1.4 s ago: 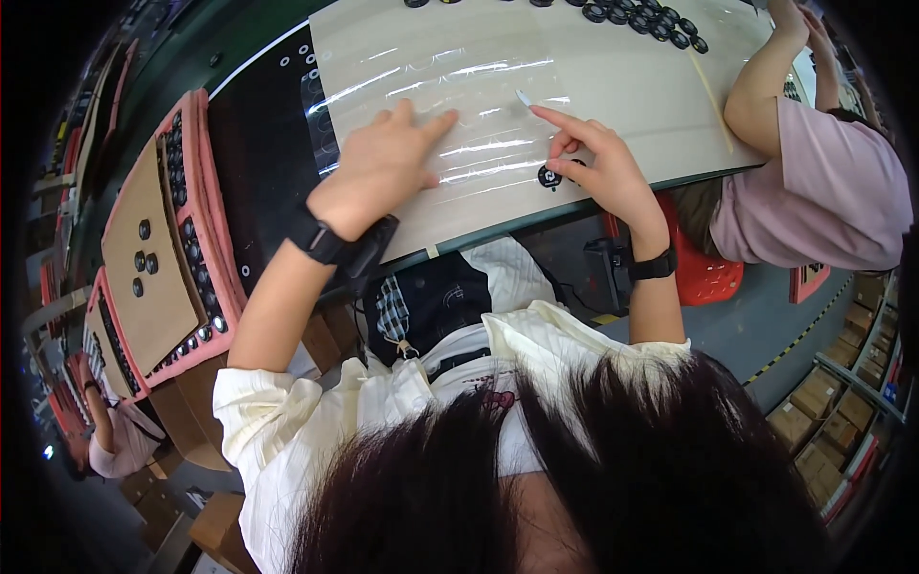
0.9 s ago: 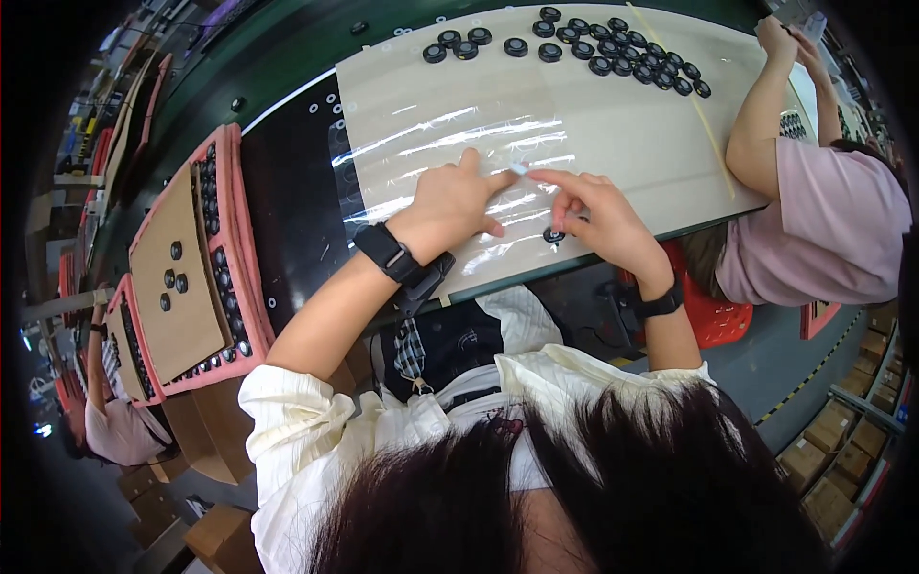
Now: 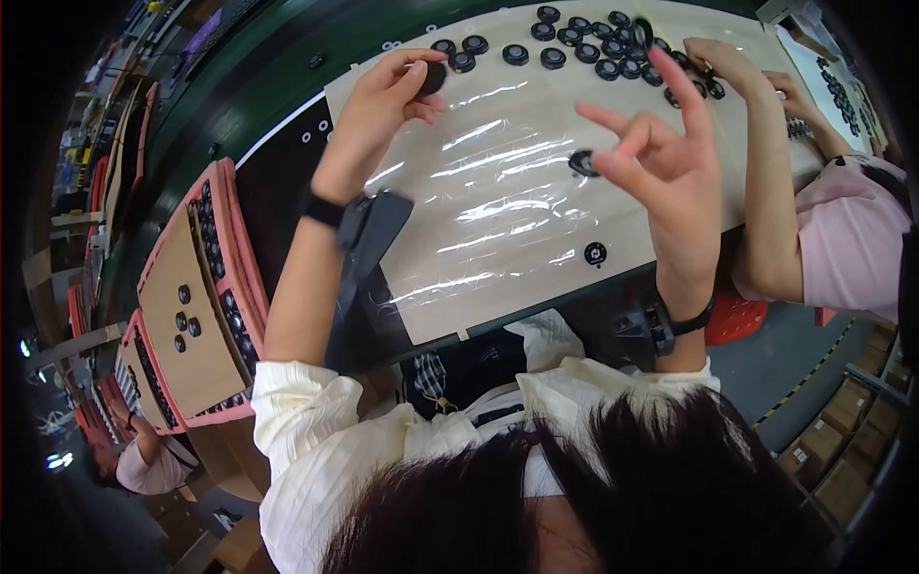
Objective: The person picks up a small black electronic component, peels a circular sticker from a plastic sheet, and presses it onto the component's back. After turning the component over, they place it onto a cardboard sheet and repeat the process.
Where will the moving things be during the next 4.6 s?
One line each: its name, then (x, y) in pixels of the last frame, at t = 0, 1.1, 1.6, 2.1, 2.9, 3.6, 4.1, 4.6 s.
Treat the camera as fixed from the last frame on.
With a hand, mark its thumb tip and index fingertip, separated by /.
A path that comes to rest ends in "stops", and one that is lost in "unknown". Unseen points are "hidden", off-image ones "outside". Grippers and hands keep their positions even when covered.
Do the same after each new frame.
round black electronic component: (428, 77) (423, 185) (482, 246) (435, 223) (369, 192) (339, 278) (326, 305) (326, 312)
round black electronic component: (444, 49) (444, 49) (444, 49) (444, 49) (436, 164) (439, 260) (418, 257) (401, 258)
round black logo sticker: (584, 164) (423, 187) (485, 246) hidden hidden hidden hidden hidden
round black logo sticker: (642, 33) hidden (586, 44) (636, 179) (517, 171) (441, 258) (413, 253) (397, 256)
left hand: (432, 70)/(438, 56) (453, 220)/(393, 128) (460, 265)/(477, 208) (429, 43)/(430, 42) (442, 193)/(446, 139) (448, 285)/(435, 180) (446, 302)/(423, 164) (428, 302)/(384, 174)
right hand: (597, 164)/(640, 60) (508, 203)/(550, 57) (516, 209)/(589, 66) (648, 207)/(651, 191) (539, 168)/(562, 180) (463, 248)/(529, 253) (424, 234)/(417, 99) (456, 236)/(499, 90)

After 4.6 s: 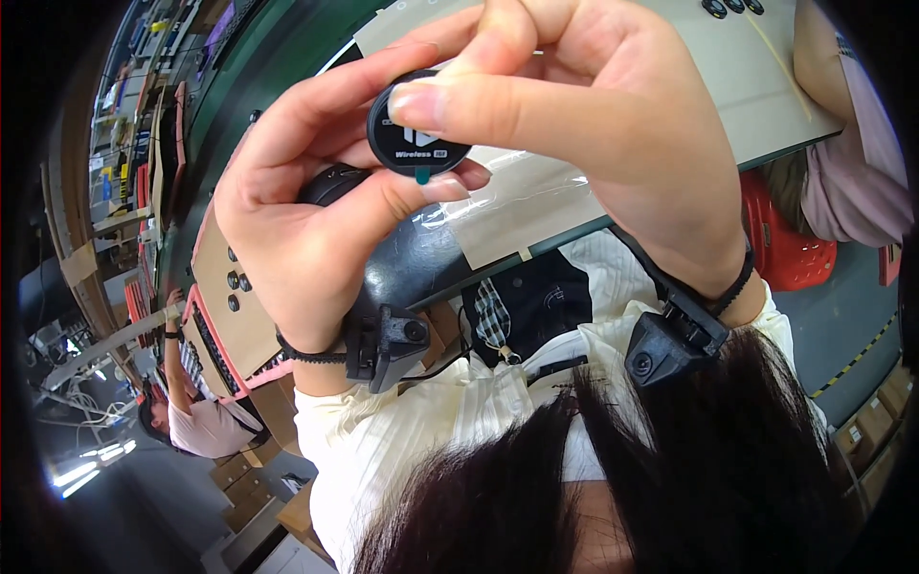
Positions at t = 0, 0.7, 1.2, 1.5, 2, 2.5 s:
round black electronic component: (333, 185) (249, 318) (239, 340) (241, 337) (238, 319) (238, 319)
round black electronic component: (419, 125) (264, 269) (253, 314) stops
left hand: (455, 171)/(393, 48) (272, 284)/(256, 257) (231, 318)/(234, 308) (221, 331)/(232, 324) (204, 291)/(198, 280) (584, 144)/(600, 92)
right hand: (484, 104)/outside (571, 156)/(595, 40) (683, 106)/(698, 60) (712, 121)/(718, 81) (698, 143)/(696, 135) (663, 151)/(666, 146)

